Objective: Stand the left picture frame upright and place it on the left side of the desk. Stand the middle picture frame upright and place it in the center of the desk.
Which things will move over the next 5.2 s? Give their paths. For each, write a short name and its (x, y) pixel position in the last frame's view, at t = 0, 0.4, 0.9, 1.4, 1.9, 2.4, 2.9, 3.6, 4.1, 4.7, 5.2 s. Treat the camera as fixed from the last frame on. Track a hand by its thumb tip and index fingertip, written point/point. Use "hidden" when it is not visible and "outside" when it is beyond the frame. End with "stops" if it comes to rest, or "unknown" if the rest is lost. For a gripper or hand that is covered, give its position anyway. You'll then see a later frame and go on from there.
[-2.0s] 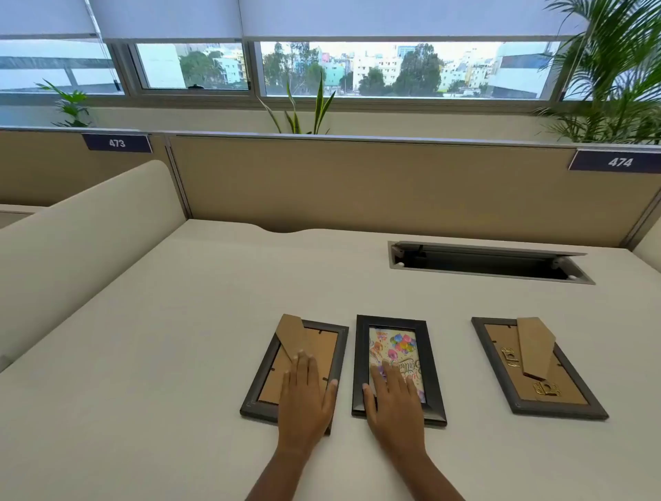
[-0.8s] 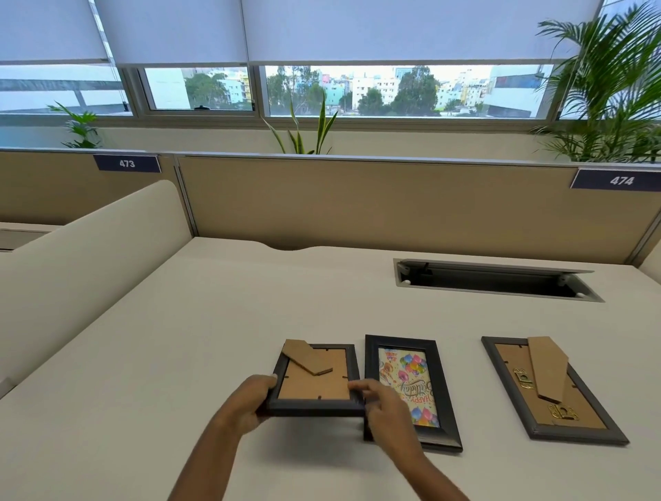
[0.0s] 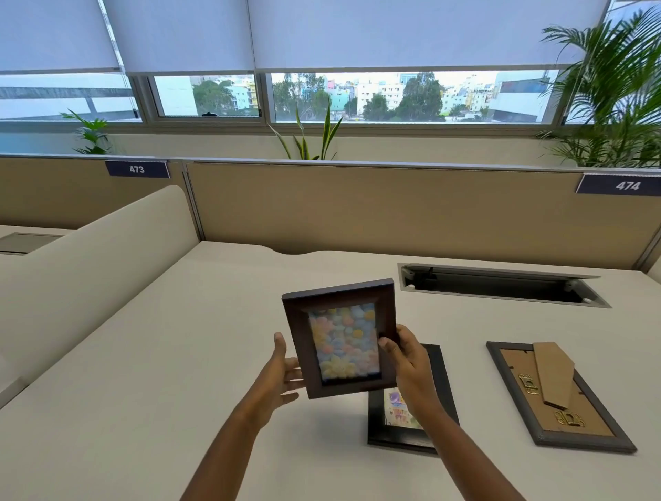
dark brown picture frame with pastel flowers picture: (344, 339) (326, 354) (316, 352) (312, 362) stops
black picture frame with Happy Birthday card: (411, 397) (411, 397) (411, 397) (411, 397) (411, 397) (415, 395) (443, 377) (476, 377) (491, 385) (448, 360) (428, 364)
left hand: (280, 335)/(315, 362) (264, 333)/(306, 342) (268, 339)/(285, 339) (267, 349)/(274, 346) (418, 444)/(419, 424) (399, 407)/(389, 382) (398, 384)/(407, 386) (397, 347)/(395, 340) (464, 356)/(462, 340) (414, 356)/(413, 349) (400, 369)/(389, 356)
right hand: (383, 336)/(378, 329) (360, 349)/(357, 340) (347, 351)/(347, 341) (341, 361)/(343, 350) (428, 387)/(433, 372) (440, 402)/(447, 417) (471, 379)/(466, 386) (506, 361)/(500, 360) (488, 346)/(468, 336) (477, 397)/(478, 387) (465, 399)/(470, 382)

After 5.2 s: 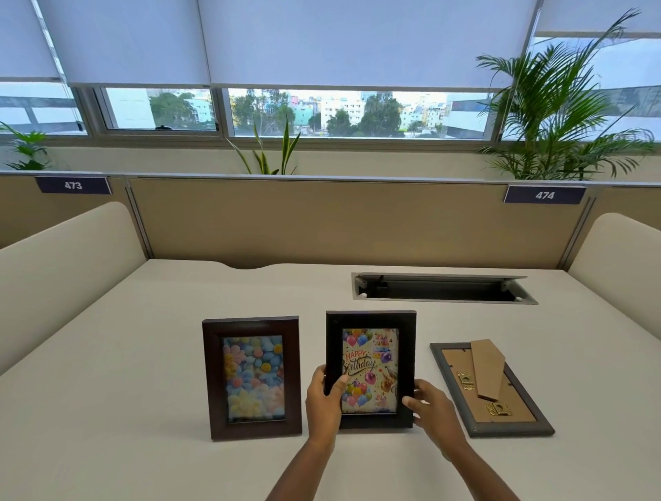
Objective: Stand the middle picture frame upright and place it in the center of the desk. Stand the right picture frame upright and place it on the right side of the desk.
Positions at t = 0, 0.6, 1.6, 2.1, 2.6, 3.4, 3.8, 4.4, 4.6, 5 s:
black picture frame with flower pot picture: (489, 386) (489, 386) (489, 386) (484, 390) (498, 374) (514, 371) (498, 382) (485, 386) (478, 373) (471, 370)
left hand: (344, 377)/(335, 365) (341, 385)/(327, 372) (475, 447)/(451, 403) (462, 412)/(437, 397) (476, 392)/(478, 389) (444, 359)/(476, 382) (439, 346)/(473, 368) (425, 344)/(467, 354) (431, 373)/(424, 370) (437, 394)/(422, 382)
right hand: (406, 401)/(411, 384) (404, 406)/(410, 390) (512, 408)/(517, 405) (521, 411)/(526, 406) (562, 375)/(544, 362) (542, 361)/(537, 344) (526, 362)/(520, 342) (509, 369)/(506, 347) (506, 361)/(507, 343) (496, 358)/(500, 343)

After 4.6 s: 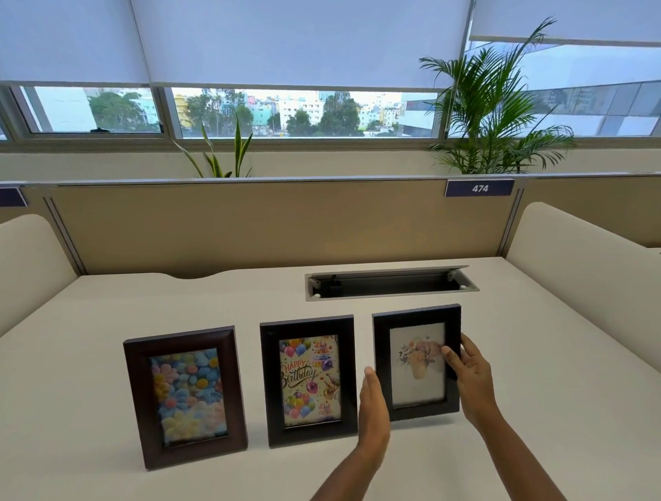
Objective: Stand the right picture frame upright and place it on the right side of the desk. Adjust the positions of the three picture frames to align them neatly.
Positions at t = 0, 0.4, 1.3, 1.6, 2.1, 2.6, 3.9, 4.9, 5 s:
dark brown picture frame with pastel flowers picture: (188, 397) (188, 397) (188, 397) (188, 397) (188, 397) (197, 395) (126, 321) stops
left hand: (374, 369)/(370, 366) (380, 389)/(368, 379) (390, 396)/(377, 364) (323, 343)/(317, 314) (179, 390)/(153, 366) (158, 441)/(152, 423) (96, 356)/(87, 352) (138, 376)/(117, 365) (159, 370)/(147, 357)
right hand: (444, 349)/(446, 332) (436, 347)/(440, 331) (470, 332)/(483, 319) (433, 299)/(434, 285) (249, 400)/(251, 365) (239, 433)/(245, 405) (175, 343)/(176, 340) (172, 386)/(168, 361) (185, 380)/(174, 365)

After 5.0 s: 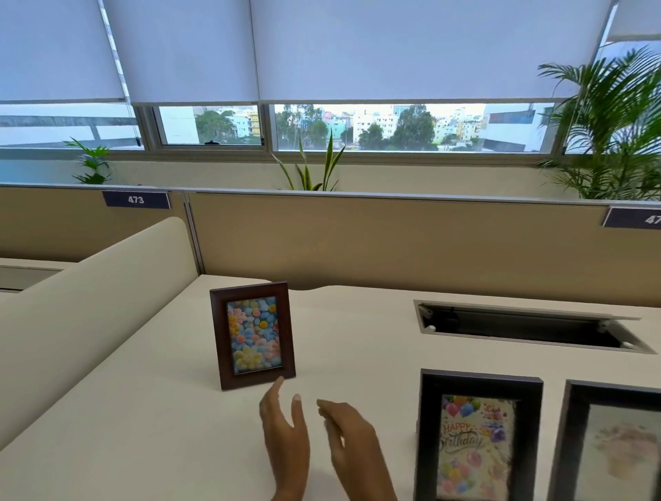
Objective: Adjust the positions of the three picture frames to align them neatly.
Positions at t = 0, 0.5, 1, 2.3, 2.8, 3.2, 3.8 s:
black picture frame with Happy Birthday card: (476, 447) (476, 447) (473, 449) (343, 324) (339, 325) stops
left hand: (294, 395)/(280, 377) (420, 454)/(419, 433) (425, 468)/(426, 451) (315, 349)/(303, 339) (310, 351)/(301, 340) stops
right hand: (327, 417)/(314, 395) (531, 427)/(512, 406) (498, 466)/(519, 434) (367, 338)/(372, 327) (362, 339)/(368, 328) stops

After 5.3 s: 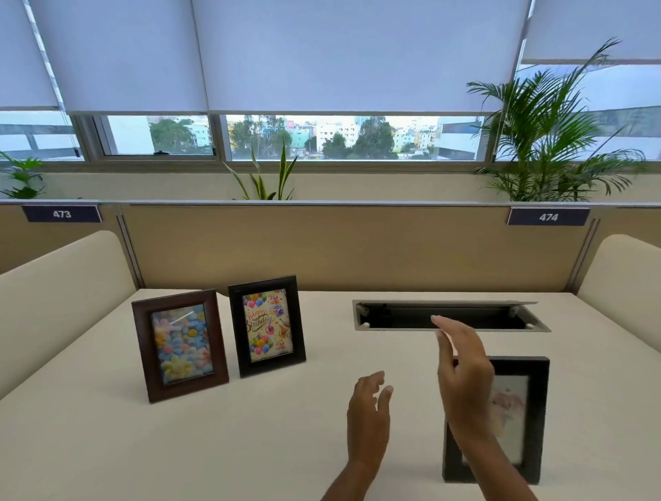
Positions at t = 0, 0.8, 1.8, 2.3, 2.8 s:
black picture frame with flower pot picture: (497, 419) (487, 419) (350, 322) (341, 318) (339, 318)
left hand: (388, 385)/(383, 370) (443, 452)/(440, 442) (320, 346)/(315, 339) (323, 344)/(317, 337) (333, 346)/(304, 331)
right hand: (435, 339)/(436, 321) (524, 448)/(530, 442) (376, 331)/(380, 329) (366, 325)/(370, 322) (362, 326)/(369, 322)

